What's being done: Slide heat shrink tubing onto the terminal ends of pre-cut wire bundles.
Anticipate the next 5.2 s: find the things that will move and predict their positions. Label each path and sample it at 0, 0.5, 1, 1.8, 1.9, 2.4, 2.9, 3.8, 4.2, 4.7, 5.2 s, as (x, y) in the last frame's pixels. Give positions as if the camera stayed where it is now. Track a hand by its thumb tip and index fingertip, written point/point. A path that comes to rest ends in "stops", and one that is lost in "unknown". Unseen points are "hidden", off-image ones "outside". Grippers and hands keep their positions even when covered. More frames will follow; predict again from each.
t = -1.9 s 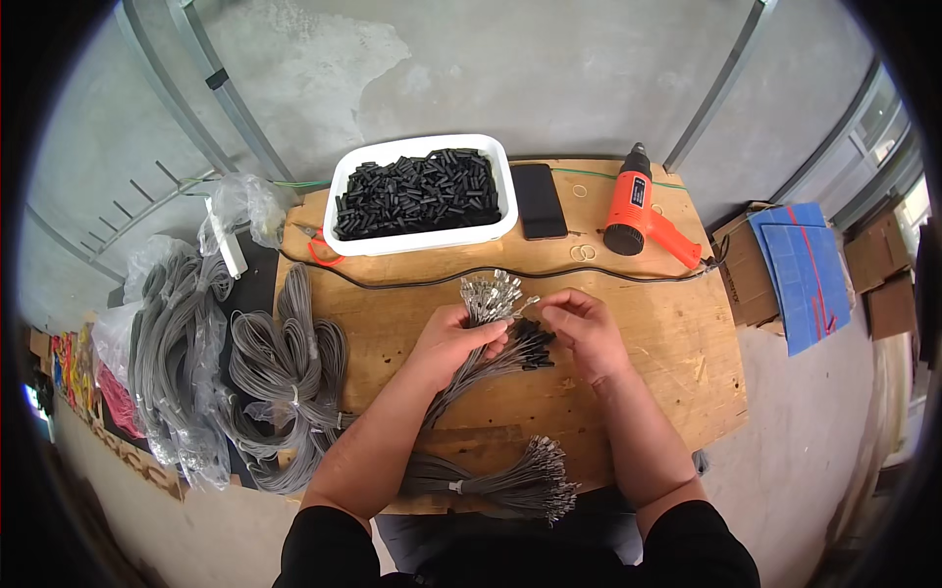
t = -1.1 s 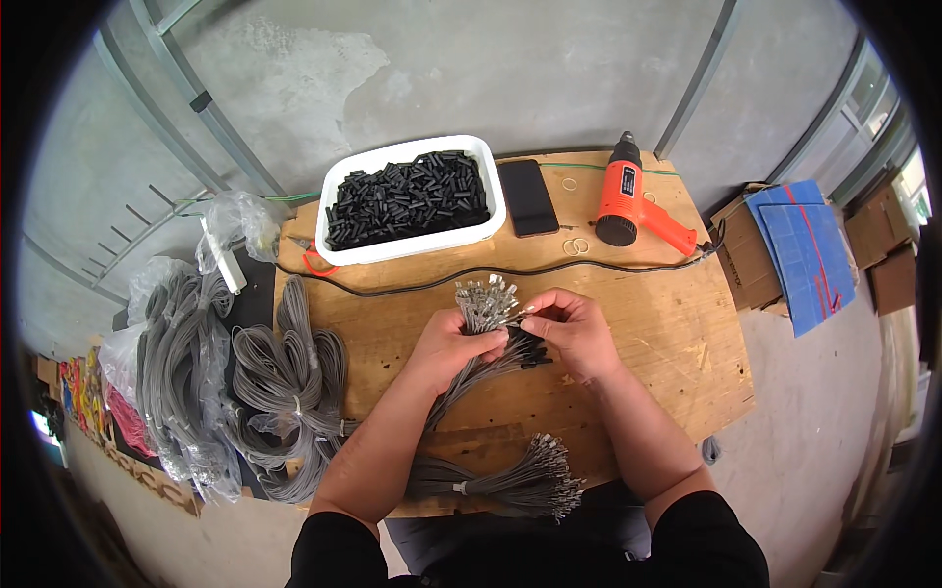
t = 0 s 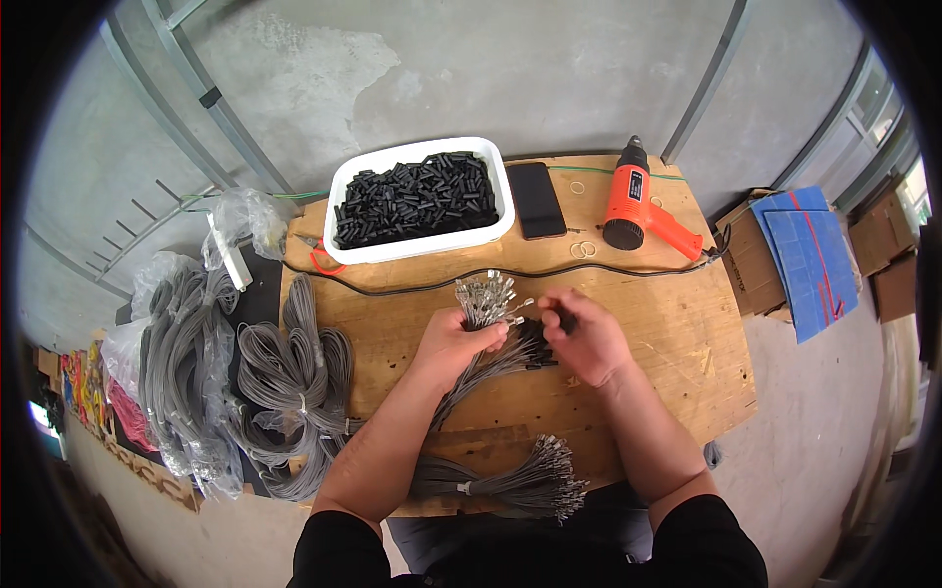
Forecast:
black heat shrink tube piece: hidden (562, 300) (570, 298) (535, 314) (532, 316) (531, 319) stops
right hand: (564, 297)/(554, 295) (570, 295)/(561, 284) (584, 284)/(569, 290) (542, 312)/(534, 306) (543, 316)/(535, 309) (543, 312)/(535, 304) (538, 316)/(535, 314) (547, 310)/(539, 316) (553, 305)/(546, 311) (537, 324)/(535, 309) (519, 337)/(523, 329)

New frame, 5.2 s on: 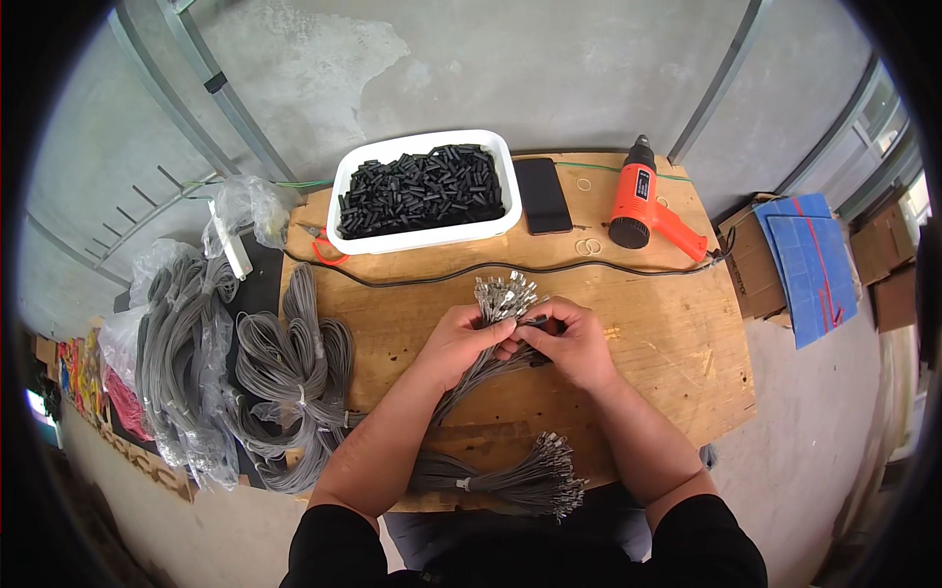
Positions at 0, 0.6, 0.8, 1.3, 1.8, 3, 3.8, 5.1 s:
gray wire bundle with metal terminals: (500, 306) (463, 290) (475, 296) (490, 305) (484, 300) (490, 306) (485, 298) (495, 305)
black heat shrink tube piece: hidden hidden hidden hidden hidden hidden (562, 295) (535, 320)
left hand: (511, 323)/(517, 323) (487, 309)/(490, 298) (493, 312)/(498, 302) (509, 329)/(511, 317) (497, 322)/(509, 310) (511, 327)/(510, 324) (506, 319)/(506, 318) (512, 330)/(511, 331)
right hand: (521, 333)/(526, 325) (545, 341)/(548, 332) (548, 332)/(554, 308) (539, 318)/(539, 318) (538, 318)/(540, 301) (533, 318)/(540, 323) (563, 300)/(545, 285) (545, 319)/(542, 311)

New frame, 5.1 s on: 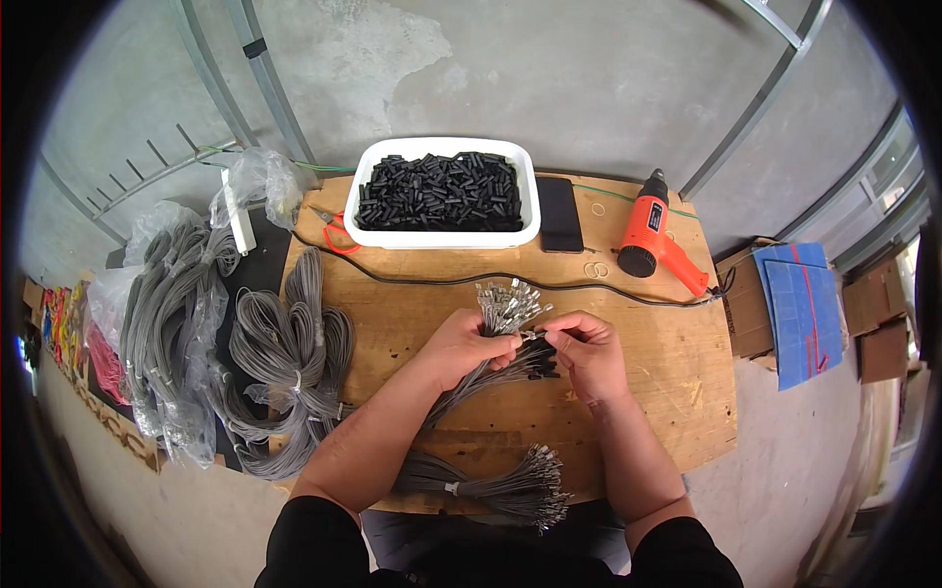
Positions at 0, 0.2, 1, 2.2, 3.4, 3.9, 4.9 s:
right hand: (550, 334)/(548, 326) (550, 335)/(548, 328) (563, 320)/(549, 326) (545, 327)/(539, 335) (534, 336)/(531, 336) (535, 337)/(531, 329) (557, 328)/(546, 316)

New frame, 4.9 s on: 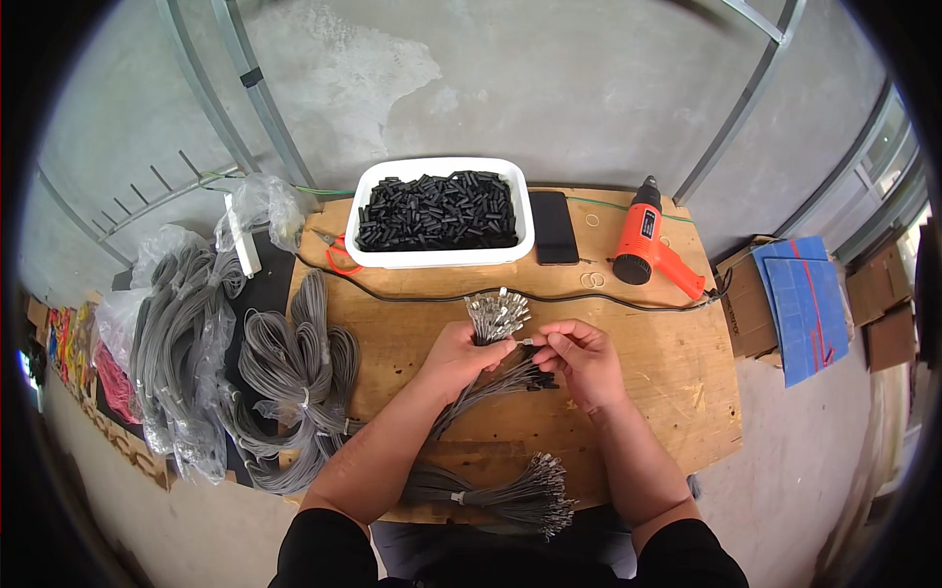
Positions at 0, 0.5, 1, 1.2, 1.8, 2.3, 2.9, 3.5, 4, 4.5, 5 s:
gray wires with black-sleeved ends: (517, 376) (517, 376) (517, 376) (517, 376) (517, 376) (517, 376) (517, 376) (517, 376) (517, 376) (508, 377) (500, 396)
left hand: (512, 345)/(510, 345) (512, 341)/(509, 339) (514, 344)/(511, 344) (515, 345)/(512, 346) (515, 345)/(510, 349) (515, 344)/(513, 344) (518, 349)/(518, 345) (516, 345)/(517, 337) (511, 342)/(512, 337) (497, 328)/(501, 326) (499, 326)/(509, 327)
right hand: (555, 339)/(544, 328) (551, 337)/(544, 333) (548, 340)/(543, 331) (547, 343)/(541, 333) (544, 346)/(538, 336) (563, 329)/(550, 327) (555, 333)/(544, 337) (565, 325)/(558, 325) (531, 358)/(533, 349) (535, 364)/(528, 346) (525, 408)/(521, 386)

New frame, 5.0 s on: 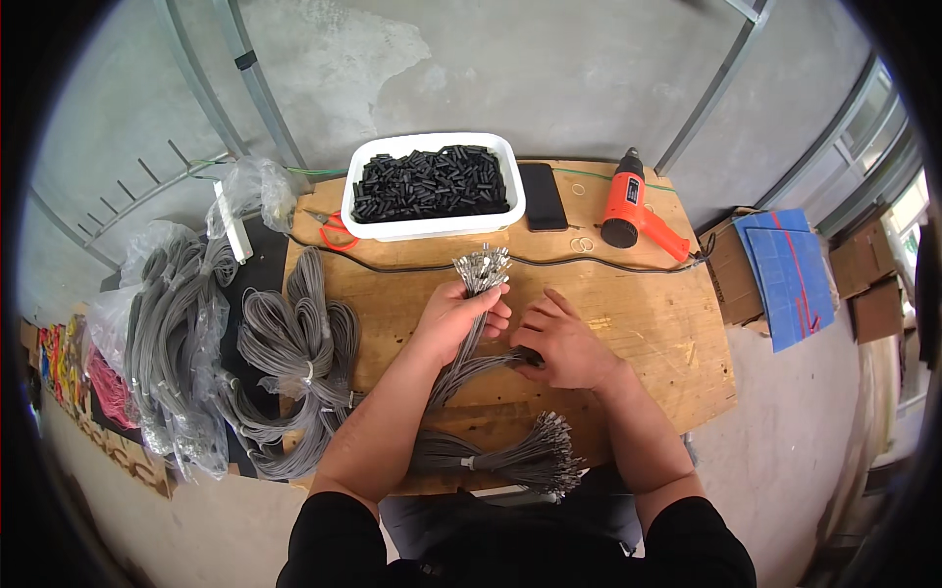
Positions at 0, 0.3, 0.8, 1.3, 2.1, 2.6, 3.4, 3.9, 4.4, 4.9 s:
gray wire bundle with metal terminals: (481, 279) (491, 282) (502, 292) (499, 287) (503, 295) (504, 296) (504, 297) (493, 283) (491, 289) (495, 293)
gray wires with black-sleeved ends: (500, 360) (510, 379) (524, 379) stops
handful of black heat shrink tubes: hidden hidden hidden hidden hidden (463, 178) (493, 166) (577, 286) (555, 299) (549, 304)
left hand: (497, 289)/(505, 290) (500, 292)/(511, 296) (516, 321)/(521, 312) (508, 305)/(520, 308) (517, 319)/(521, 317) (518, 318)/(521, 319) (517, 320)/(521, 319) (510, 315)/(513, 308) (509, 323)/(508, 314) (513, 324)/(509, 318)
right hand: (526, 369)/(522, 347) (534, 389)/(534, 369) (528, 301)/(529, 272) (539, 293)/(536, 261) (457, 215)/(444, 174) (453, 183)/(454, 178) (483, 143)/(477, 147) (562, 260)/(553, 263) (528, 302)/(526, 301) (526, 307)/(520, 308)

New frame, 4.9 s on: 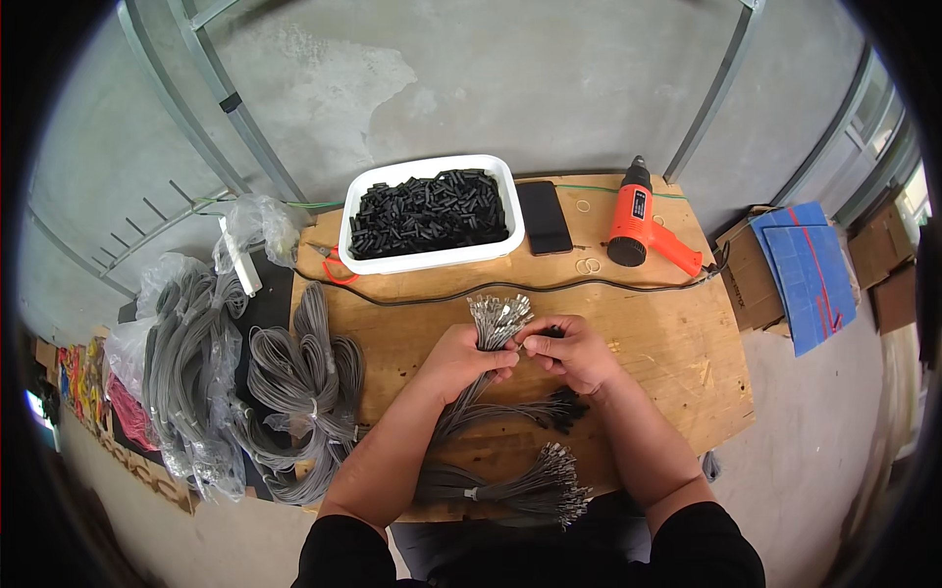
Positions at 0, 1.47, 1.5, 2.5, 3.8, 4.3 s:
right hand: (528, 339)/(523, 339) (551, 327)/(537, 323) (551, 326)/(538, 323) (559, 322)/(545, 316) (544, 330)/(541, 327) (544, 331)/(542, 328)

